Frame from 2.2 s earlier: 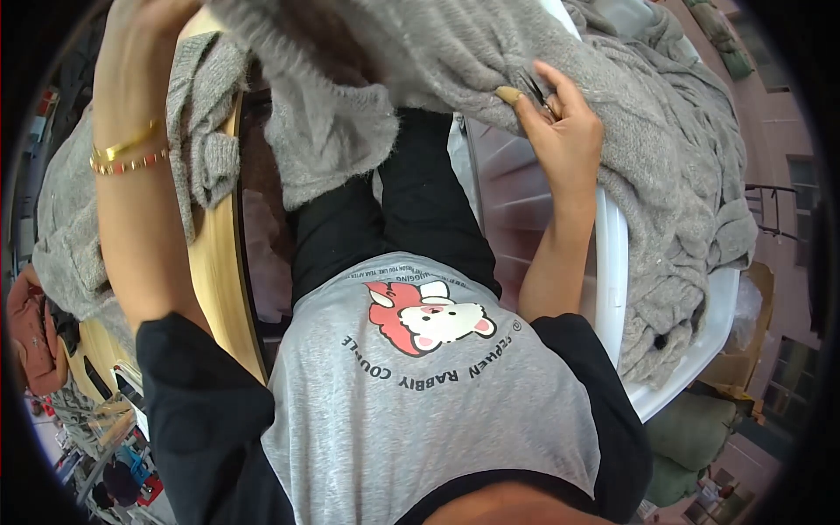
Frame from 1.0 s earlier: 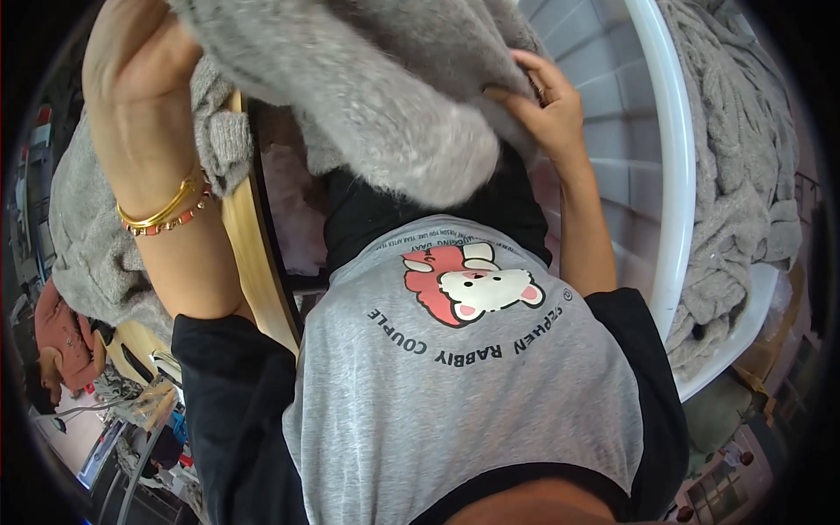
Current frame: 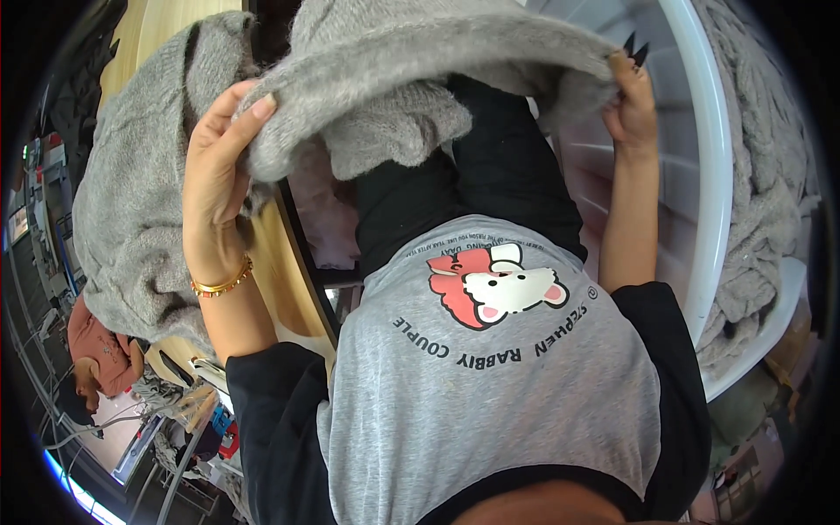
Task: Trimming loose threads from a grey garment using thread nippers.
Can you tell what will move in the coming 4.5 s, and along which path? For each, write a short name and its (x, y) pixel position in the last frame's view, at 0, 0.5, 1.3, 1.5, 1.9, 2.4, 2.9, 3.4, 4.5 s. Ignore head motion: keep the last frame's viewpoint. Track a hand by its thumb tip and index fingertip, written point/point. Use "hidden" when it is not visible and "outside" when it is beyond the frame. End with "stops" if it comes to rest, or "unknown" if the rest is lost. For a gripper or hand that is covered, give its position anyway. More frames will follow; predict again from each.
grey knit cardigan: (420, 66) (398, 71) (393, 93) (384, 89) (297, 87) (380, 74) (401, 85) (420, 69) (378, 82)
metal thread nippers: (634, 56) (600, 37) (514, 78) (497, 114) (395, 132) (494, 41) (458, 46) (543, 7) (537, 50)
left hand: (261, 102)/(273, 85) (265, 120)/(270, 88) (386, 104)/(396, 72) (348, 88)/(371, 28) (166, 120)/(158, 53) (355, 42)/(393, 15) (370, 32)/(401, 37) (391, 66)/(404, 59) (472, 69)/(458, 62)
right hand: (619, 65)/(596, 54) (582, 42)/(564, 36) (477, 99)/(478, 49) (453, 147)/(450, 71) (388, 158)/(363, 110) (444, 48)/(448, 7) (434, 64)/(431, 53) (514, 12)/(516, 19) (519, 53)/(521, 61)

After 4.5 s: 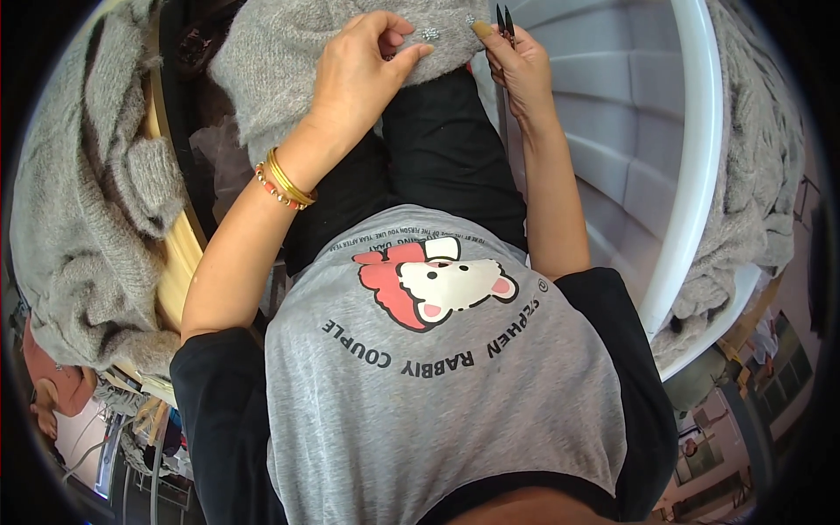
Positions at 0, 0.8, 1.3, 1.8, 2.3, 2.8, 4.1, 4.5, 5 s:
grey knit cardigan: (308, 55) (328, 35) (313, 46) (296, 48) (344, 28) (329, 50) (329, 50) (329, 50) (353, 46)
metal thread nippers: (505, 28) (494, 64) (468, 72) (462, 62) (456, 66) (473, 61) outside (513, 51) (492, 54)
left hand: (423, 44)/(408, 35) (416, 55)/(412, 53) (413, 69)/(416, 61) (402, 54)/(407, 55) (409, 66)/(412, 66) (435, 76)/(437, 77) (190, 348)/(209, 355) (271, 191)/(266, 205) (349, 88)/(335, 75)
right hand: (483, 29)/(484, 38) (478, 69)/(483, 33) (467, 82)/(455, 51) (474, 76)/(463, 50) (474, 79)/(461, 49) (487, 67)/(471, 43) (474, 5)/outside (496, 55)/(495, 22) (480, 61)/(478, 31)

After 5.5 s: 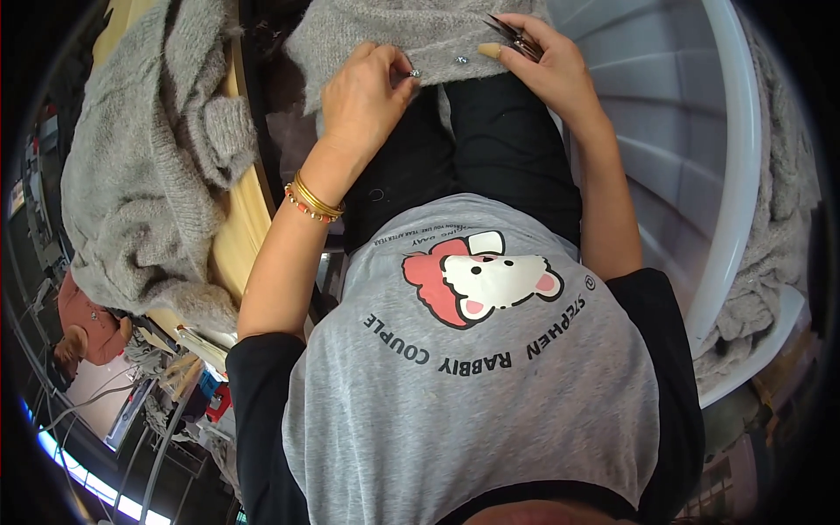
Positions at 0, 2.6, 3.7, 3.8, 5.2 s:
grey knit cardigan: (407, 33) (168, 187) (158, 131) (159, 125) (140, 174)
metal thread nippers: (517, 39) (469, 138) (430, 100) (431, 101) (467, 18)
left hand: (412, 82)/(400, 71) (97, 284)/(90, 274) (146, 150)/(119, 170) (148, 146)/(121, 166) (346, 342)/(310, 318)
right hand: (502, 45)/(498, 19) (460, 161)/(435, 143) (422, 102)/(406, 106) (418, 102)/(405, 107) outside

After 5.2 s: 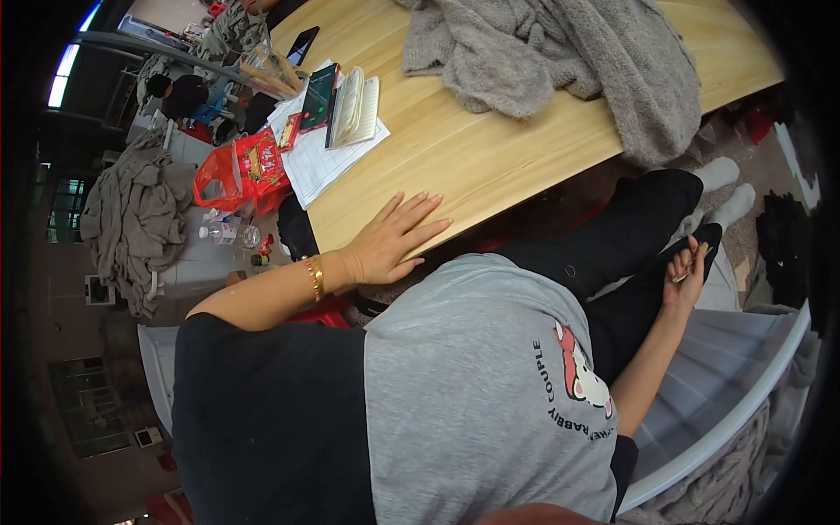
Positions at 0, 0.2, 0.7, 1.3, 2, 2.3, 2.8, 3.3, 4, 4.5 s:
metal thread nippers: (681, 273) (683, 261) (705, 239) (711, 239) (720, 244) (714, 246) (709, 247) (691, 248) (692, 256) (700, 251)
left hand: (417, 261)/(450, 221) (422, 259)/(450, 219) (428, 255)/(451, 214) (430, 255)/(452, 217) (271, 267)/(257, 281) (280, 266)/(263, 288) (273, 262)/(251, 282) (323, 87)/(286, 74) (337, 82)/(304, 81) (293, 98)/(267, 93)
right hand: (699, 248)/(686, 236) (701, 246)/(692, 231) (719, 232)/(708, 220) (723, 224)/(711, 214) (735, 227)/(721, 217) (726, 229)/(713, 220) (720, 229)/(708, 220) (710, 228)/(696, 223) (710, 234)/(697, 229) (717, 233)/(703, 227)

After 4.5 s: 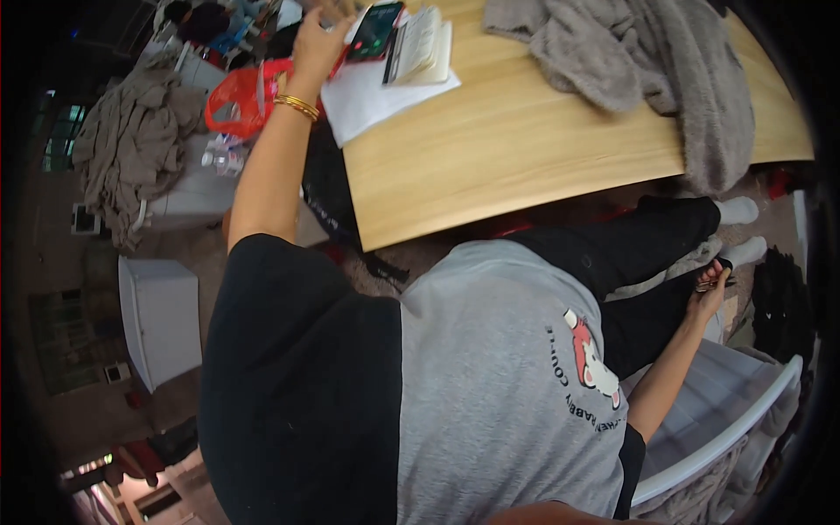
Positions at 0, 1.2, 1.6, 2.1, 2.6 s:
clear glass cup with yellow contents: hidden (270, 206) (269, 216) (264, 149) (356, 36)
left hand: (357, 21)/(325, 11) (290, 193)/(273, 217) (289, 192)/(271, 212) (279, 131)/(259, 142) (350, 33)/(330, 23)

